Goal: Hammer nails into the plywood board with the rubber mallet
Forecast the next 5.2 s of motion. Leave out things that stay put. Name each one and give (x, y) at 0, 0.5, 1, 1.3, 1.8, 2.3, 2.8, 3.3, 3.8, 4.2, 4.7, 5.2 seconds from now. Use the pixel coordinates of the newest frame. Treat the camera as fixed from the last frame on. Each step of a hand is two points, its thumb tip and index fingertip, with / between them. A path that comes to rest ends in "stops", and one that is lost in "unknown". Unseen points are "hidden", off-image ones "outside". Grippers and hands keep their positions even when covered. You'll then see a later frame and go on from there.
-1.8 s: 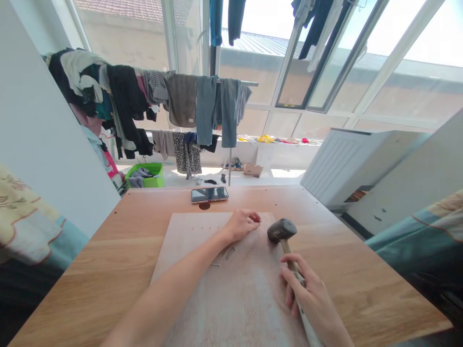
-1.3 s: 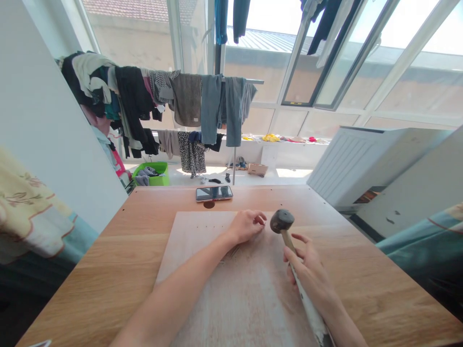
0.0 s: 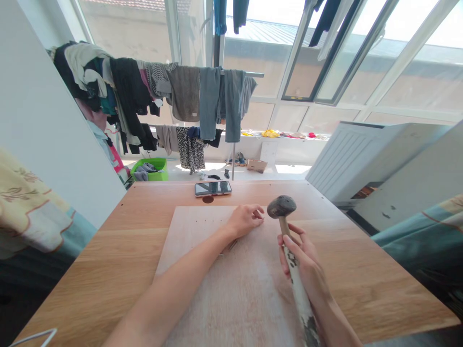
rubber mallet: (289, 254) (285, 254) (286, 254) (285, 253) (286, 252) (286, 252) (276, 254) (273, 255) (279, 255) (280, 256) (273, 262) (274, 262)
steel nail: hidden hidden hidden (238, 247) (251, 220) stops
left hand: (262, 222)/(266, 216) (261, 222)/(265, 216) (235, 237)/(237, 232) (229, 252)/(235, 251) (248, 223)/(253, 223) (251, 219)/(254, 217) (250, 219)/(255, 213) (248, 220)/(255, 213) (248, 260)/(247, 251) (245, 263)/(244, 265) (241, 214)/(244, 214) (239, 217)/(244, 217)
right hand: (283, 233)/(285, 226) (277, 236)/(278, 227) (277, 236)/(281, 230) (277, 237)/(280, 231) (277, 235)/(280, 230) (279, 232)/(281, 226) (270, 237)/(268, 227) (268, 238)/(266, 229) (273, 239)/(272, 233) (273, 239)/(274, 233) (265, 248)/(263, 241) (266, 246)/(263, 238)

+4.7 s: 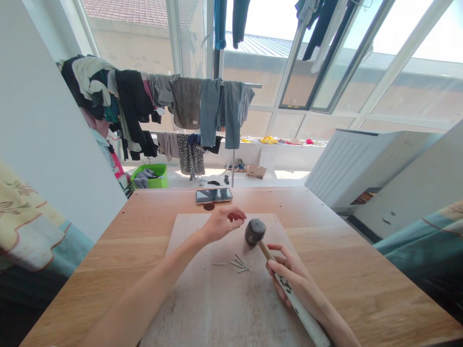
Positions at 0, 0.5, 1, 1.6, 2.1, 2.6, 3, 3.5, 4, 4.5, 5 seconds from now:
rubber mallet: (277, 272) (278, 272) (278, 259) (261, 259) (273, 257) (272, 258) (270, 260) (269, 261) (257, 258) (255, 260) (270, 256)
steel nail: hidden hidden hidden hidden (242, 262) (235, 227) stops
left hand: (243, 222)/(246, 222) (241, 225)/(246, 225) (243, 229)/(246, 223) (241, 228)/(247, 222) (239, 259)/(242, 249) (233, 234)/(238, 231) (231, 226)/(233, 228) (228, 226)/(232, 227) (232, 227)/(235, 219) (232, 227)/(236, 218) (241, 272)/(242, 269)
right hand: (268, 257)/(266, 250) (269, 256)/(266, 246) (266, 242)/(261, 237) (251, 244)/(249, 237) (265, 239)/(262, 235) (263, 240)/(264, 250) (262, 240)/(263, 250) (259, 241)/(259, 250) (249, 242)/(245, 234) (245, 246)/(240, 234) (262, 238)/(257, 238)

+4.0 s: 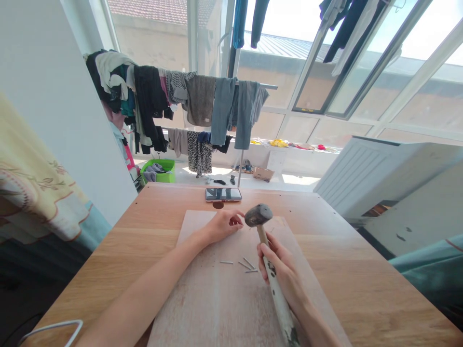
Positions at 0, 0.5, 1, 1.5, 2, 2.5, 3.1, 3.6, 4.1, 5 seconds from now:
rubber mallet: (268, 259) (266, 262) (281, 259) (281, 259) (275, 261) (254, 257) (265, 256) (272, 253) (270, 254) (248, 259)
steel nail: hidden hidden (254, 269) (236, 221) (233, 225) stops
steel nail: hidden hidden hidden (243, 266) (243, 266) (243, 266) (243, 266) (232, 242) (224, 223) (223, 225)
left hand: (241, 227)/(245, 219) (241, 227)/(245, 218) (249, 272)/(250, 269) (236, 222)/(238, 222) (230, 227)/(234, 226) (232, 227)/(235, 220) (235, 228)/(235, 219) (246, 266)/(251, 268) (222, 225)/(223, 225) (223, 227)/(226, 218)
right hand: (261, 242)/(256, 234) (257, 246)/(250, 234) (274, 240)/(268, 240) (274, 241)/(268, 240) (268, 243)/(262, 234) (245, 238)/(241, 228) (257, 236)/(252, 233) (263, 234)/(260, 238) (261, 235)/(260, 242) (239, 241)/(233, 230)

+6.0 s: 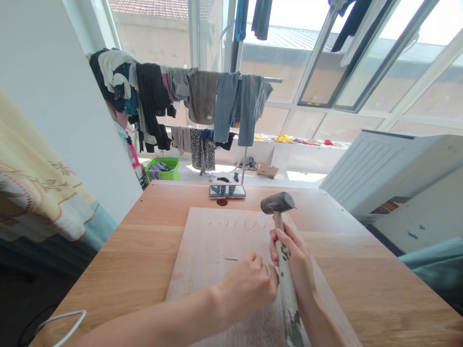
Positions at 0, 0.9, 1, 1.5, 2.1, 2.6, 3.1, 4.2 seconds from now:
rubber mallet: (283, 250) (269, 249) (265, 252) (242, 251) (242, 255) (259, 247) (249, 249) (233, 253)
steel nail: (231, 259) (231, 259) (231, 259) (231, 259) (231, 259) (219, 238) (210, 221) (209, 220)
left hand: (266, 278)/(267, 278) (217, 222)/(221, 222) (217, 223)/(222, 219) (217, 223)/(223, 215) (217, 224)/(221, 213) (242, 263)/(244, 263) (207, 221)/(209, 220) (209, 222)/(212, 217)
right hand: (275, 228)/(273, 236) (259, 233)/(257, 235) (251, 234)/(249, 231) (228, 233)/(224, 221) (228, 237)/(225, 225) (246, 227)/(247, 235) (237, 231)/(236, 236) (221, 239)/(217, 225)

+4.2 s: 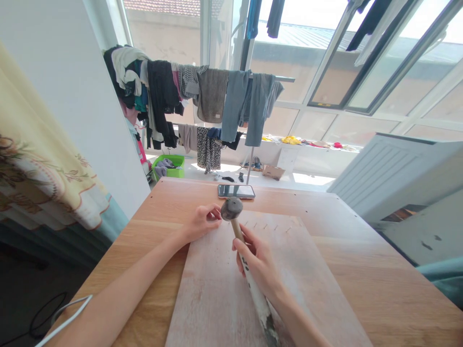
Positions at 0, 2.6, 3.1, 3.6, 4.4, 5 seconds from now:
rubber mallet: (243, 254) (272, 288) stops
left hand: (220, 221)/(223, 217) (209, 254)/(212, 246) (221, 222)/(220, 222) (230, 220)/(229, 219) (248, 223)/(249, 222) (185, 293)/(195, 274)
right hand: (235, 239)/(229, 225) (368, 305)/(359, 292) (286, 226)/(283, 228) (272, 223)/(269, 227) (253, 221)/(248, 227) (328, 282)/(320, 267)

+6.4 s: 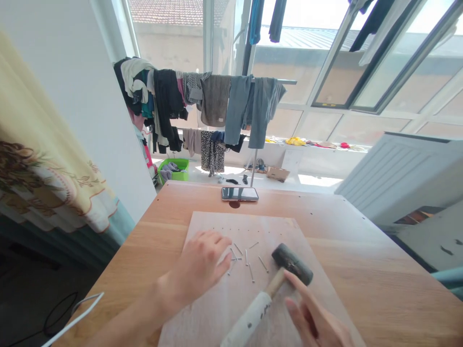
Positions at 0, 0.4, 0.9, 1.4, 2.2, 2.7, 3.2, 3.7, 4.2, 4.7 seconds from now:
rubber mallet: (271, 292) (304, 298) (321, 278) (315, 271) (318, 274) (318, 268) (314, 271) (319, 268) stops
left hand: (229, 254)/(230, 251) (258, 254)/(264, 248) (264, 237)/(270, 236) (279, 237)/(284, 235) (281, 232)/(288, 233) (283, 232)/(285, 228) (283, 232)/(287, 224) (278, 243)/(280, 238) (260, 262)/(263, 259) (269, 232)/(275, 230)
right hand: (290, 308)/(283, 278) (301, 300)/(294, 296) (314, 268)/(314, 248) (302, 249)/(298, 244) (304, 247)/(302, 244) (309, 247)/(300, 245) (303, 249)/(296, 249) (309, 246)/(303, 249) (307, 247)/(302, 249) (306, 247)/(305, 254)

